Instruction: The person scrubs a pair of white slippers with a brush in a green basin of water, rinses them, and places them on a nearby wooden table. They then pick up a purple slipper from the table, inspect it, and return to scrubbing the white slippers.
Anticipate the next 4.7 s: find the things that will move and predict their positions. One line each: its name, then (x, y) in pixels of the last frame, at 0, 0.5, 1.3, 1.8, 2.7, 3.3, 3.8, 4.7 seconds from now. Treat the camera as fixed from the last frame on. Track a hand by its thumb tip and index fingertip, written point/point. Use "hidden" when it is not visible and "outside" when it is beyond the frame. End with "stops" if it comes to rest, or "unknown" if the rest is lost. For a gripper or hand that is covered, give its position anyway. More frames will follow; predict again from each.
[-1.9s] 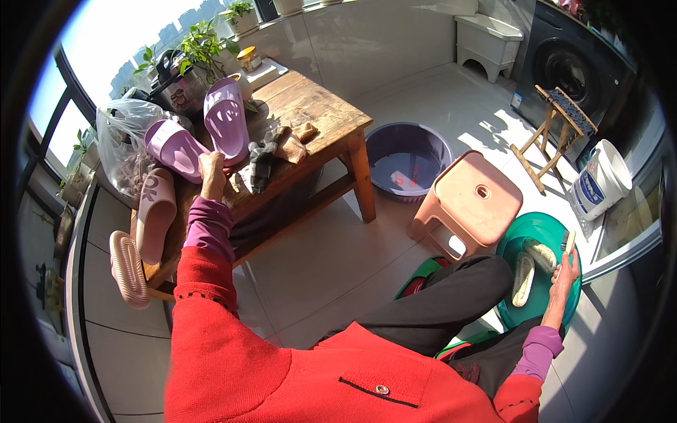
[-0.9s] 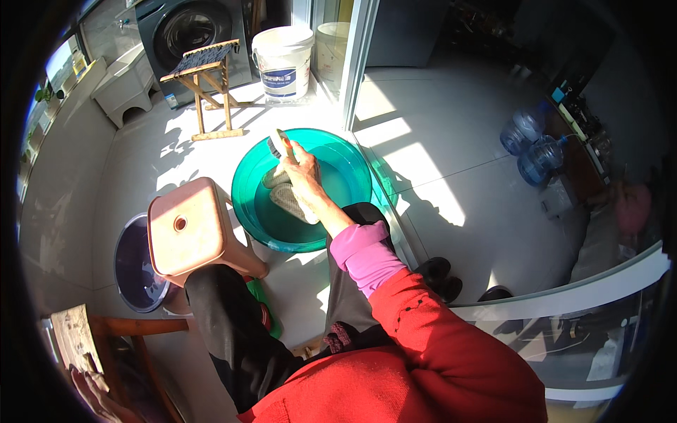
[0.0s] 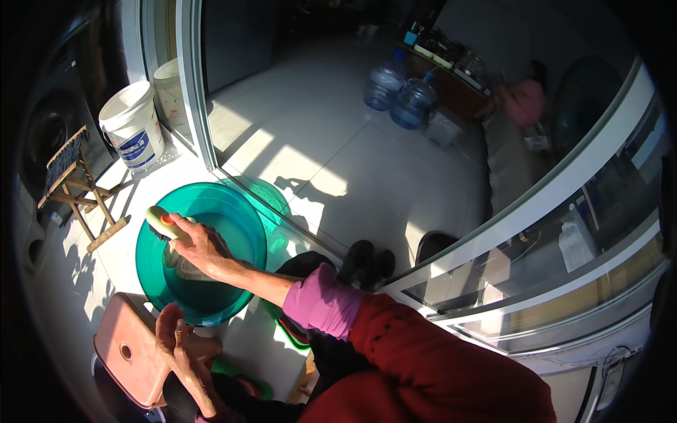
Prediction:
pale green scrub brush: (164, 224) (143, 244) (114, 283) (110, 306) (193, 187) (205, 189) (233, 163) (243, 162)
left hand: (179, 322)/(173, 306) (173, 326)/(170, 313) (168, 330)/(171, 315) (160, 329)/(160, 318) (220, 297)/(220, 295) (212, 284)/(217, 286) (214, 278)/(214, 290) (216, 273)/(219, 274)
right hand: (174, 241)/(170, 214) (154, 264)/(149, 232) (126, 303)/(116, 270) (124, 323)/(110, 290) (199, 204)/(204, 178) (214, 202)/(215, 177) (242, 178)/(242, 155) (252, 177)/(251, 156)

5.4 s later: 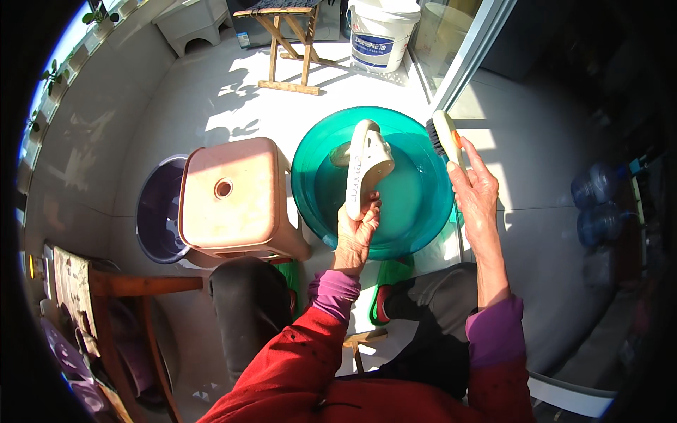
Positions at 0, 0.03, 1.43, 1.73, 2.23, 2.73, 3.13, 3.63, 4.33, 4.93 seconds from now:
pale green scrub brush: (449, 143) (445, 141) (367, 131) (366, 142) (337, 170) (367, 157) (393, 142) (395, 138) (403, 138) (412, 129)
white slipper: (366, 167) (368, 166) (342, 207) (332, 205) (327, 215) (347, 219) (340, 209) (336, 210) (350, 219) (359, 210)
left hand: (358, 195)/(371, 191) (359, 194)/(373, 189) (313, 190)/(353, 184) (304, 195)/(340, 187) (334, 211)/(328, 186) (344, 224)/(339, 198) (321, 215)/(336, 195) (300, 209)/(342, 195) (313, 206)/(353, 202) (331, 216)/(343, 204)
right hand: (451, 165)/(464, 139) (447, 164)/(460, 138) (376, 177)/(391, 123) (358, 184)/(383, 130) (364, 199)/(354, 160) (374, 187)/(373, 148) (397, 170)/(401, 139) (397, 153)/(402, 140) (395, 155)/(397, 141) (402, 150)/(412, 131)

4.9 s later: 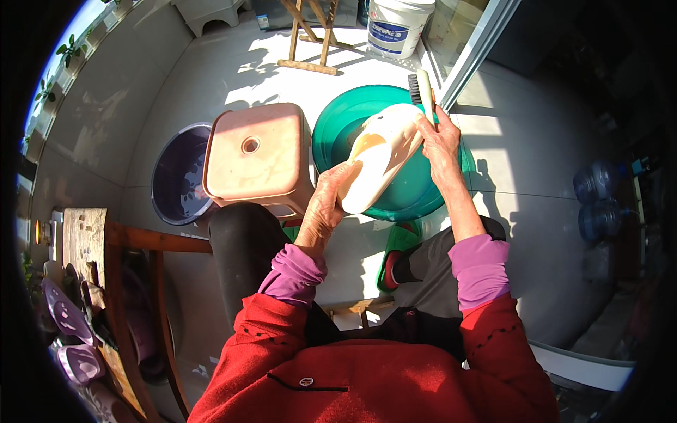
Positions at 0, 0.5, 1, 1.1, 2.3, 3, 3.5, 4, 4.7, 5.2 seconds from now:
pale green scrub brush: (425, 98) (432, 95) (419, 98) (412, 101) (385, 100) (383, 106) (382, 106) (421, 156) (462, 245) (437, 221)
white slipper: (381, 157) (386, 152) (383, 151) (380, 154) (346, 168) (301, 117) (316, 127) (325, 123) (310, 122) (323, 128)
left hand: (354, 165)/(363, 159) (350, 184)/(359, 160) (362, 165)/(364, 160) (365, 159)/(373, 162) (333, 159)/(333, 148) (291, 117)/(295, 102) (306, 118)/(307, 111) (312, 127)/(311, 117) (308, 133)/(310, 127) (323, 123)/(332, 125)
right hand: (417, 114)/(425, 101) (422, 115)/(438, 100) (410, 122)/(430, 103) (404, 126)/(424, 104) (386, 123)/(396, 101) (395, 135)/(399, 105) (399, 134)/(401, 102) (425, 171)/(432, 157) (456, 255)/(470, 248) (432, 234)/(447, 221)

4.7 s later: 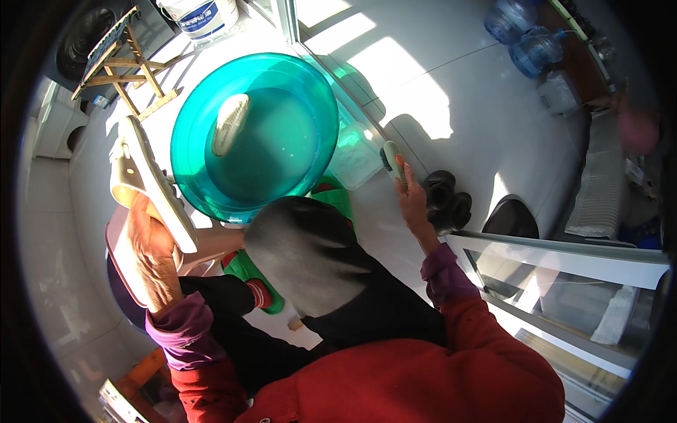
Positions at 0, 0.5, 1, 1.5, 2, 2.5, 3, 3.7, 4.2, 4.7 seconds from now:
pale green scrub brush: (395, 164) (356, 154) (355, 158) (363, 171) (365, 117) (201, 127) (158, 128) (138, 124) (134, 136) (139, 149)
white slipper: (150, 182) (152, 185) (154, 182) (170, 180) (194, 158) (198, 154) (182, 160) (191, 156) (209, 150) (206, 168)
left hand: (154, 194)/(156, 184) (148, 184)/(160, 174) (148, 178)/(164, 169) (158, 196)/(165, 186) (168, 164)/(185, 160) (172, 159)/(181, 152) (151, 155)/(161, 141) (166, 151)/(180, 150) (184, 152)/(191, 161) (187, 167)/(183, 169)
right hand: (395, 179)/(405, 161) (360, 170)/(366, 147) (356, 181)/(363, 154) (370, 173)/(364, 165) (386, 133)/(365, 120) (238, 163)/(226, 107) (195, 158)/(164, 109) (175, 143)/(133, 103) (169, 147)/(127, 116) (176, 159)/(138, 130)

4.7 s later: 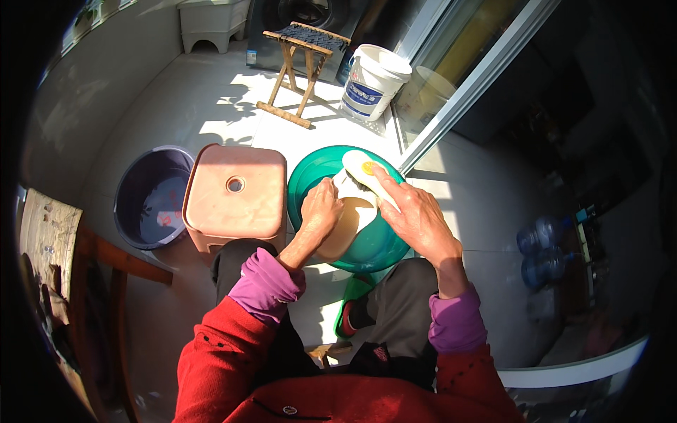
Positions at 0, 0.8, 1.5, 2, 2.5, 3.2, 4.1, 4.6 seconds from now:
pale green scrub brush: (368, 174) (413, 177) (417, 179) (412, 177) (389, 190) (372, 187) (379, 229) (381, 226)
white slipper: (347, 211) (350, 205) (352, 202) (349, 201) (342, 191) (341, 193) (335, 182) (329, 180)
left hand: (336, 199)/(331, 196) (328, 199)/(335, 186) (341, 194)/(344, 186) (341, 191)/(344, 183) (330, 173)/(335, 176) (322, 187)/(320, 171) (322, 173)/(321, 179) (317, 178)/(329, 176)
right hand: (386, 205)/(379, 168) (426, 204)/(423, 167) (426, 212)/(425, 173) (431, 207)/(423, 172) (379, 225)/(400, 190) (382, 220)/(387, 180) (377, 266)/(394, 229) (380, 262)/(395, 227)

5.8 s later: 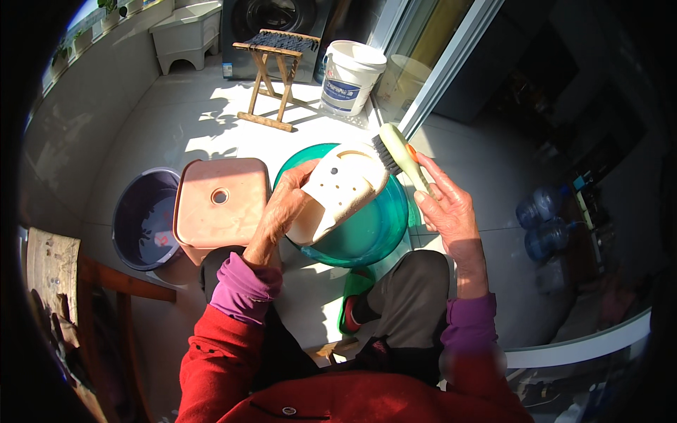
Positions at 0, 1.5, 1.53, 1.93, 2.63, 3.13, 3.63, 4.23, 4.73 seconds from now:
pale green scrub brush: (403, 157) (355, 203) (352, 205) (364, 226) (382, 195) (391, 209) (413, 199) (383, 181) (381, 189)
white slipper: (335, 192) (328, 217) (328, 218) (333, 205) (330, 203) (333, 204) (338, 211) (345, 225) (343, 233)
left hand: (328, 187)/(337, 166) (312, 203)/(322, 175) (309, 203)/(321, 176) (309, 203)/(310, 172) (310, 197)/(311, 169) (319, 199)/(317, 172) (324, 202)/(322, 176) (325, 210)/(332, 178) (330, 221)/(341, 182)
right hand: (417, 197)/(419, 156) (376, 236)/(368, 198) (374, 240)/(365, 202) (380, 263)/(374, 227) (391, 231)/(392, 191) (399, 244)/(405, 205) (415, 236)/(423, 196) (385, 217)/(396, 174) (378, 221)/(390, 183)

